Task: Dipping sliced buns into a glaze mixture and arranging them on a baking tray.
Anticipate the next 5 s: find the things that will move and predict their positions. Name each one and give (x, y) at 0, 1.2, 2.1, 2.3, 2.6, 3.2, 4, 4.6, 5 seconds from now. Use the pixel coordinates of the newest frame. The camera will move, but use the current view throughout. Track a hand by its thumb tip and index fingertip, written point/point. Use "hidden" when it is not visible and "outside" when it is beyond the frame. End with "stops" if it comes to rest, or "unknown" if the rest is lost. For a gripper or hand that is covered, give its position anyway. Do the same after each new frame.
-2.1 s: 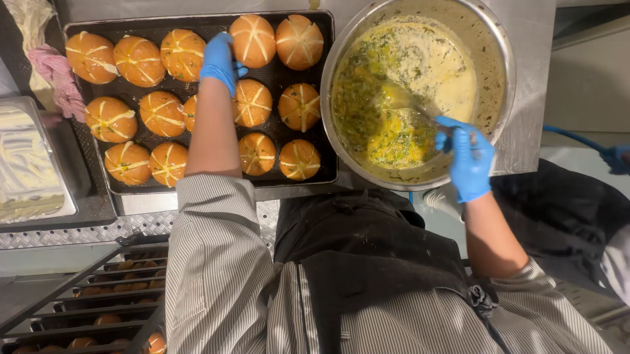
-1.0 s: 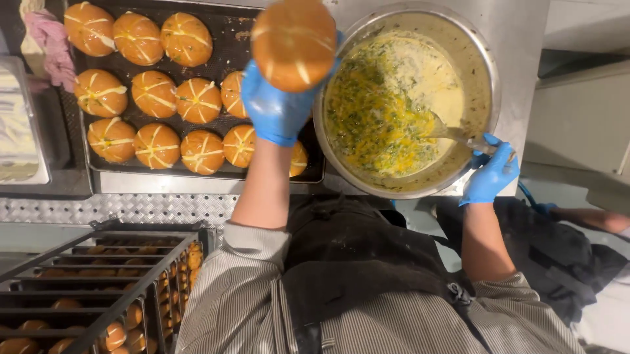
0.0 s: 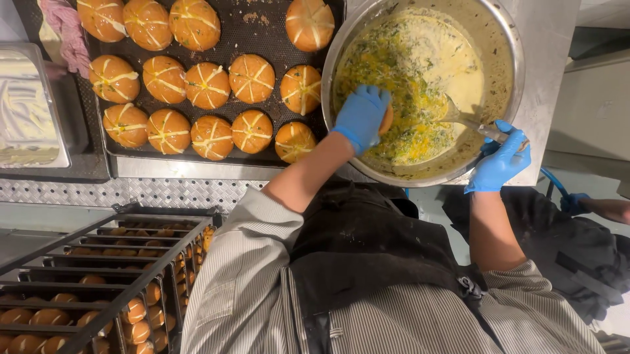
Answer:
cream-striped bun: (380, 116) (246, 20) (239, 18) stops
cream-striped bun: (310, 24) (310, 24) (330, 15) (325, 13) outside outside (381, 102) (377, 110) (326, 54)
left hand: (372, 125)/(378, 95) (221, 15)/(240, 5) (311, 11)/(316, 13) (308, 11)/(316, 8) (249, 13)/outside (255, 21)/outside (379, 119)/(388, 89) (374, 133)/(379, 97) (316, 57)/(338, 48)
right hand: (521, 131)/(501, 126) (537, 133)/(519, 131) (536, 130)/(519, 126) (534, 128)/(515, 124) (526, 126)/(508, 122) (520, 123)/(502, 117) (523, 126)/(504, 121) stops

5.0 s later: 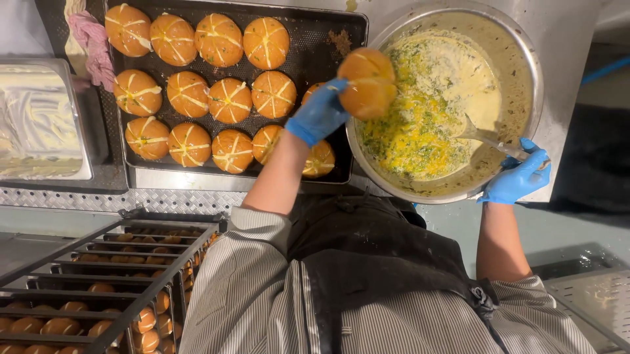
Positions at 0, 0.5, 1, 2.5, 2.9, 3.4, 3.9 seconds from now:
metal ladle: (482, 137) (475, 138) (496, 127) (502, 140) (503, 136) (500, 146) (499, 147)
cream-striped bun: (366, 84) (312, 25) (393, 90) (325, 35) (323, 32) (408, 120) (410, 135)
left hand: (343, 81)/(363, 71) (287, 33)/(308, 18) (379, 102)/(396, 76) (303, 26)/(319, 18) (289, 40)/(314, 21) (399, 138)/(421, 93) (404, 152)/(410, 117)
right hand: (544, 151)/(524, 145) (526, 153)/(509, 149) (552, 154)/(531, 146) (543, 159)/(529, 153) (539, 174)/(525, 166) (542, 168)/(524, 166) (538, 164)/(522, 159)

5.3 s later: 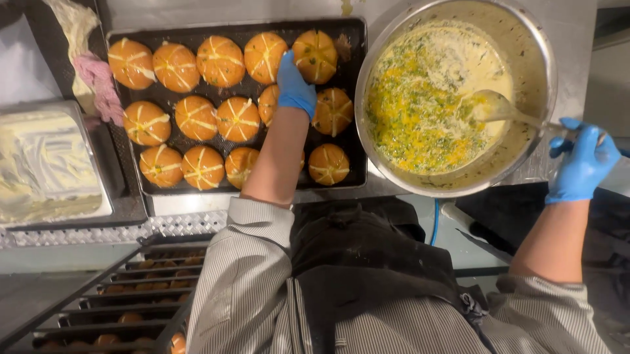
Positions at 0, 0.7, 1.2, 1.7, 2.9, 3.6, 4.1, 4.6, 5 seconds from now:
metal ladle: (514, 114) (490, 118) (387, 178) stops
cream-striped bun: (314, 56) (273, 61) stops
perforated baking tray: (240, 108) (240, 108) (240, 108) (231, 85) (254, 212) (167, 287) outside outside outside
left hand: (290, 52)/(296, 51) (214, 204)/(220, 190) (178, 271)/(185, 253) (185, 288)/(193, 272) (237, 278)/(235, 280) outside outside outside outside
right hand: (589, 132)/(571, 133) (583, 115)/(553, 114) (331, 224)/(325, 212) (332, 164)/(339, 163) (355, 193)/(347, 185) (268, 179)/(248, 170) (144, 344)/(113, 322) outside outside

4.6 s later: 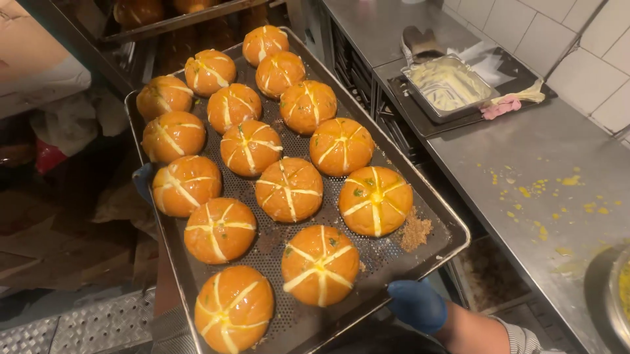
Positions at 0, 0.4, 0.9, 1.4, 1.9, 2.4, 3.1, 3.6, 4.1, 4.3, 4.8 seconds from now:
perforated baking tray: (285, 187) (222, 147) (232, 112) (223, 95) (223, 95) (223, 95) hidden hidden hidden hidden hidden
perforated baking tray: hidden hidden hidden (228, 155) (222, 138) (257, 141) (220, 202) (306, 252) (426, 243) (441, 233) (481, 195)
left hand: (159, 174)/(163, 163) (191, 205)/(184, 173) (219, 148)/(229, 147) (230, 166)/(247, 171) (219, 144)/(221, 134) (253, 193)/(245, 172) outside/(189, 342) outside (325, 237)/(334, 236) (342, 211)/(348, 209) (388, 156)/(392, 161)
right hand: (397, 289)/(369, 284) (285, 238)/(263, 247) (322, 189)/(305, 193) (480, 309)/(457, 313) (502, 326)/(480, 330) (455, 281)/(437, 284) (331, 145)/(297, 155) (397, 246)/(379, 237) (495, 319)/(486, 317) (492, 303)/(481, 293) (466, 258)/(464, 255)

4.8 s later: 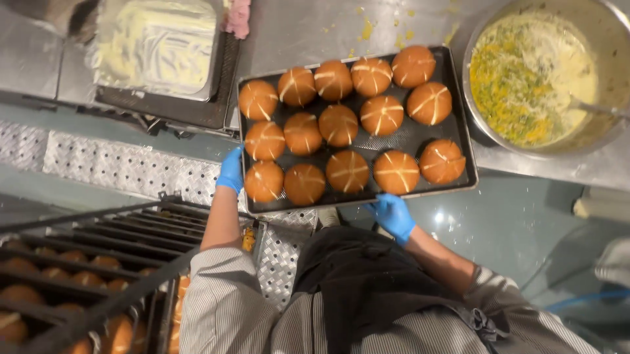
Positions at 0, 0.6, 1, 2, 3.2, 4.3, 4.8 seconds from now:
metal ladle: (595, 108) (595, 108) (595, 108) (591, 112) (582, 99) (567, 104) (566, 104)
perforated baking tray: (352, 130) (333, 82) (322, 91) (358, 77) stops
cream-striped bun: (264, 182) (264, 182) (264, 182) (344, 111) (486, 111) (487, 101) (464, 98)
left hand: (242, 147)/(250, 146) (235, 135)/(239, 130) (235, 126)/(233, 118) (339, 104)/(354, 83) (485, 116)/(505, 90) (497, 106)/(486, 75) (451, 90)/(466, 84)
right hand: (380, 196)/(376, 194) (350, 150)/(340, 158) (402, 176)/(388, 175) (598, 132)/(608, 136) (580, 122)/(570, 125) (581, 112)/(572, 126) (590, 116)/(578, 121)

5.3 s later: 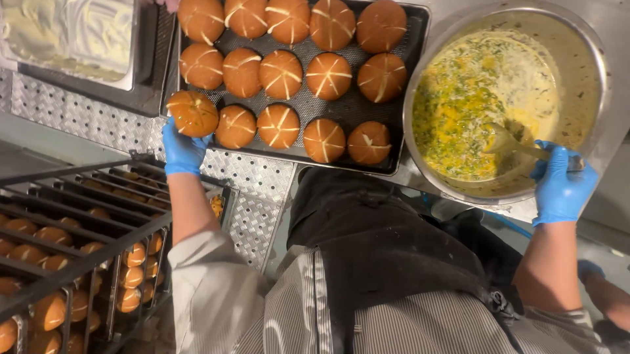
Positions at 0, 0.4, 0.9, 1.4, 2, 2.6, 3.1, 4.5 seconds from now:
metal ladle: (520, 148) (523, 147) (483, 137) (471, 143) (491, 153) (535, 166) (539, 168) (513, 150)
cream-striped bun: (235, 127) (235, 127) (235, 127) (230, 121) (330, 104) (454, 136) (454, 127) (230, 132)
left hand: (172, 112)/(188, 101) (179, 132)/(192, 127) (218, 135)/(222, 135) (209, 131)/(217, 114) (275, 107)/(311, 73) (442, 145)/(465, 122) (440, 148)/(461, 113) (211, 137)/(221, 122)
right hand: (559, 149)/(541, 150) (562, 154)/(547, 153) (528, 153)/(512, 150) (508, 144)/(490, 144) (513, 171)/(504, 165) (576, 187)/(560, 182) (581, 188)/(564, 182) (568, 156)/(550, 157)

